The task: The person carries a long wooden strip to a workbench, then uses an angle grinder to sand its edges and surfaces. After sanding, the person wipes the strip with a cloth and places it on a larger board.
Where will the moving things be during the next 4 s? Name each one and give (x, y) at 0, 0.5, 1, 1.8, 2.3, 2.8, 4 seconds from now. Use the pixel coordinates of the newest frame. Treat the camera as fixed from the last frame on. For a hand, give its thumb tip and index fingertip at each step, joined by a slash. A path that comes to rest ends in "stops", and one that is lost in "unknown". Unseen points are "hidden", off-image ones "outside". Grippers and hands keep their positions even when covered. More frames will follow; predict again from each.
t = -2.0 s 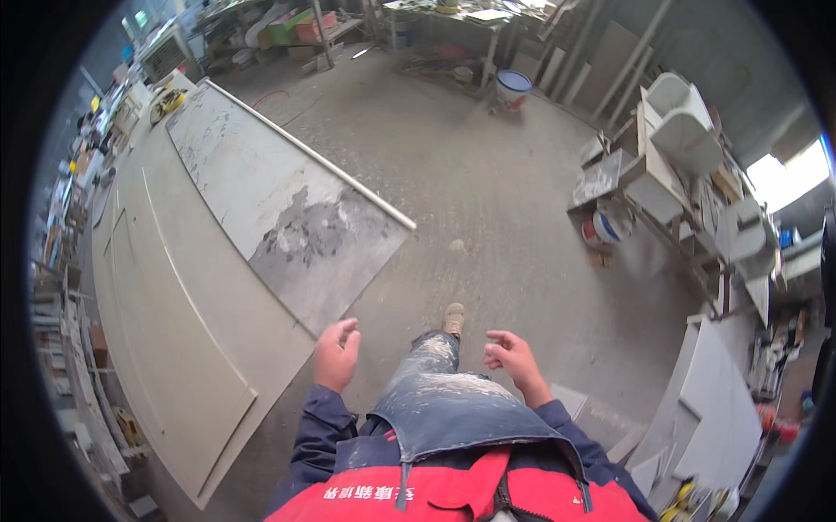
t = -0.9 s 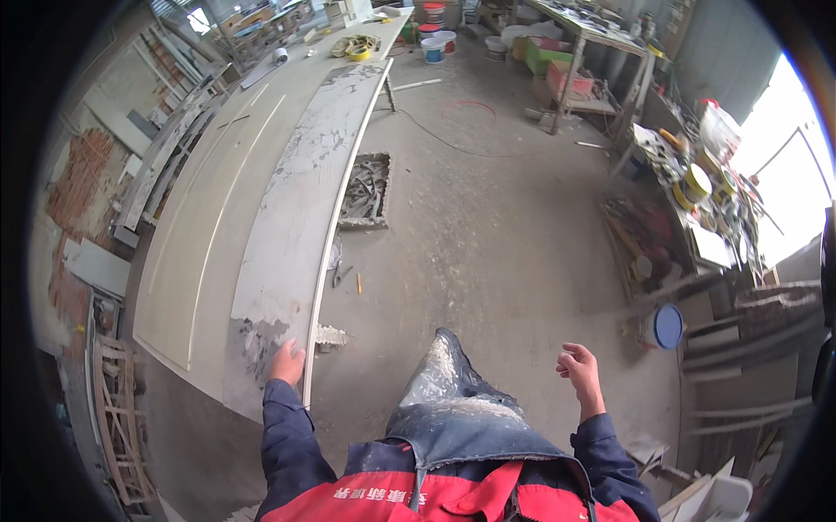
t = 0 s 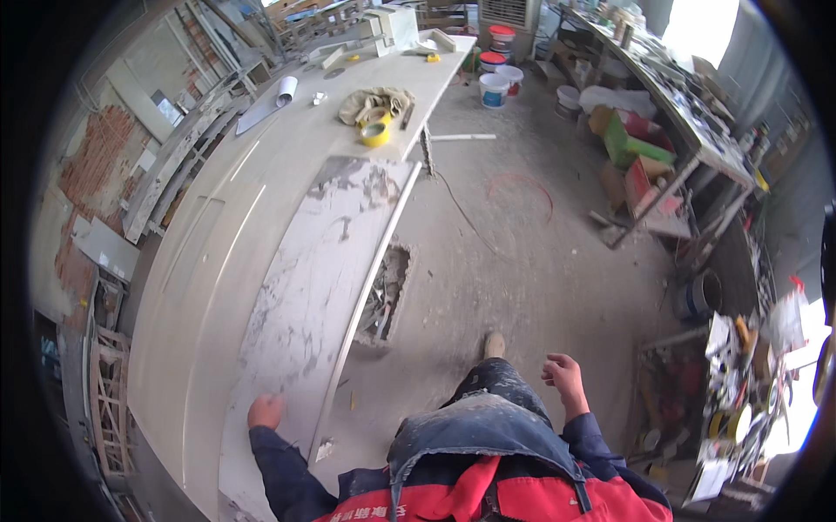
beige cloth rag: (376, 103) (376, 103) (376, 103) (363, 133) (407, 64) (364, 221) outside
yellow tape roll: (375, 133) (375, 133) (375, 133) (390, 132) (454, 172) (570, 358) outside
metal utility knife: (408, 116) (408, 116) (408, 116) (408, 116) (462, 205) (588, 380) outside
left hand: (280, 399)/(273, 402) (286, 388)/(279, 392) (395, 149)/(383, 140) (415, 136)/(409, 138) (469, 201)/(467, 204) (588, 374)/(578, 380) outside
right hand: (547, 364)/(547, 356) (478, 163)/(476, 159) (395, 106)/(393, 90) (369, 125)/(362, 121) (391, 66)/(385, 73) (325, 217)/(308, 241) outside

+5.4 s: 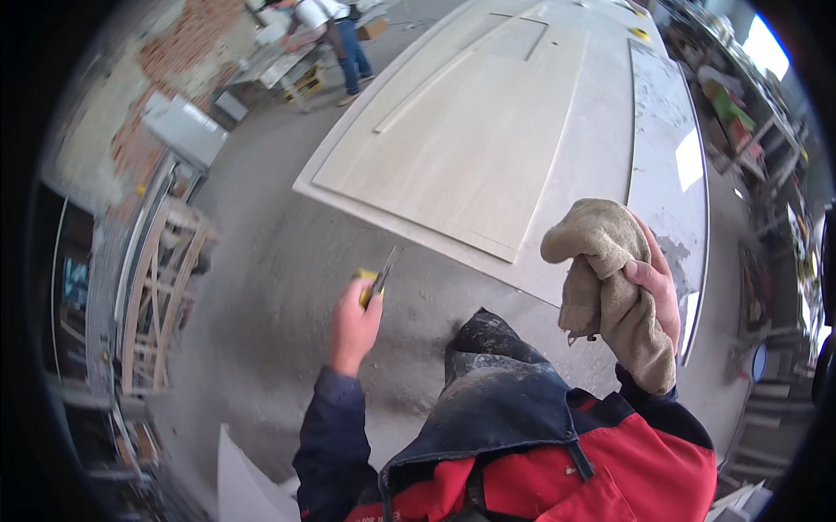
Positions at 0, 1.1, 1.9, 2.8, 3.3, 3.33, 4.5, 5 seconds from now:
beige cloth rag: (609, 281) (394, 206) (579, 297) (408, 201) (267, 177) (264, 171) (622, 257) (621, 199)
yellow tape roll: (366, 286) (470, 116) stops
metal utility knife: (383, 275) (474, 135) stops
left hand: (378, 296)/(372, 285) (375, 144)/(379, 137) (334, 213)/(342, 206) (327, 211)/(331, 203) (260, 214)/(258, 209) (261, 212)/(259, 207) (345, 202)/(350, 193) (321, 202)/(319, 187)
right hand: (630, 265)/(611, 211) (372, 180)/(409, 155) (582, 277)/(604, 274) (379, 189)/(400, 174) (260, 157)/(272, 152) (260, 153)/(272, 146) (632, 219)/(660, 226) (545, 301)/(559, 289)

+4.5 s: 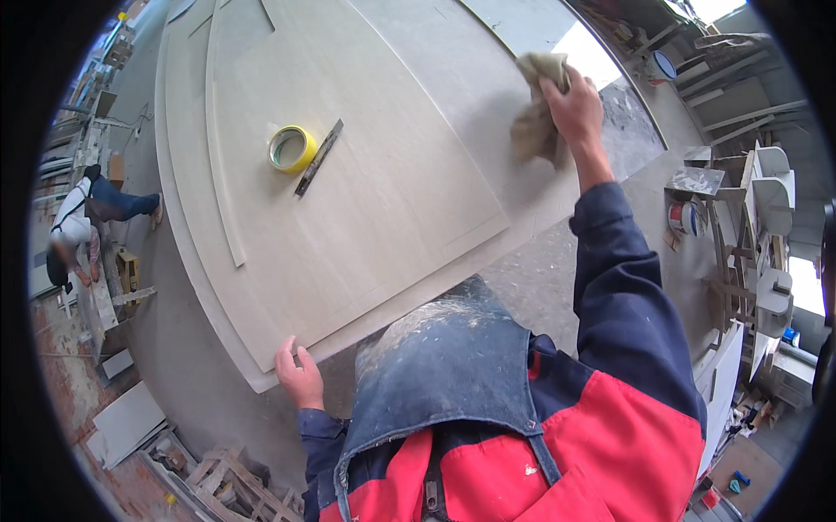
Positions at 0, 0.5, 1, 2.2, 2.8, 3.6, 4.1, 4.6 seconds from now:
beige cloth rag: (542, 111) (498, 65) stops
narrow beige edge strip: (392, 283) (390, 293) (393, 289) (385, 297) (383, 299) stops
left hand: (300, 351)/(291, 340) (279, 368)/(260, 362) (275, 372)/(260, 361) (276, 374)/(260, 362) stops
right hand: (541, 80)/(564, 63) (531, 211)/(528, 189) (516, 226)/(517, 206) stops

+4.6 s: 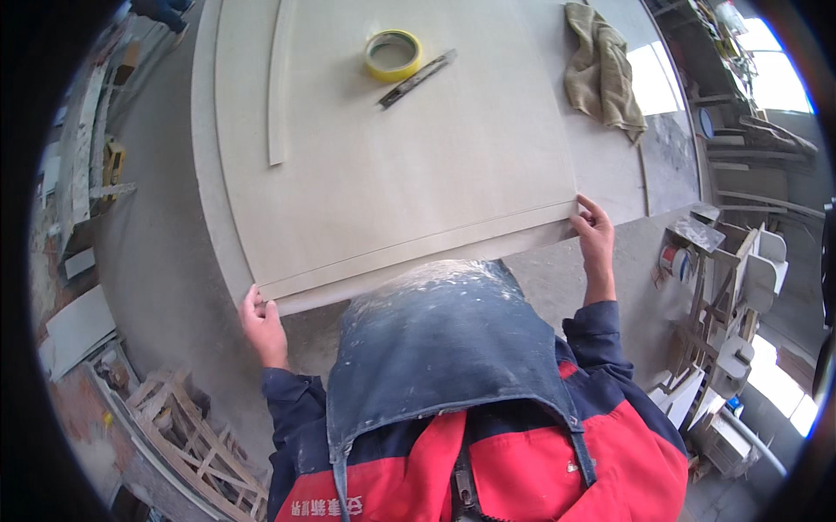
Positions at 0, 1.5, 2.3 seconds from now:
right hand: (573, 218)/(578, 196) (570, 222)/(575, 200) (540, 157)/(545, 131)

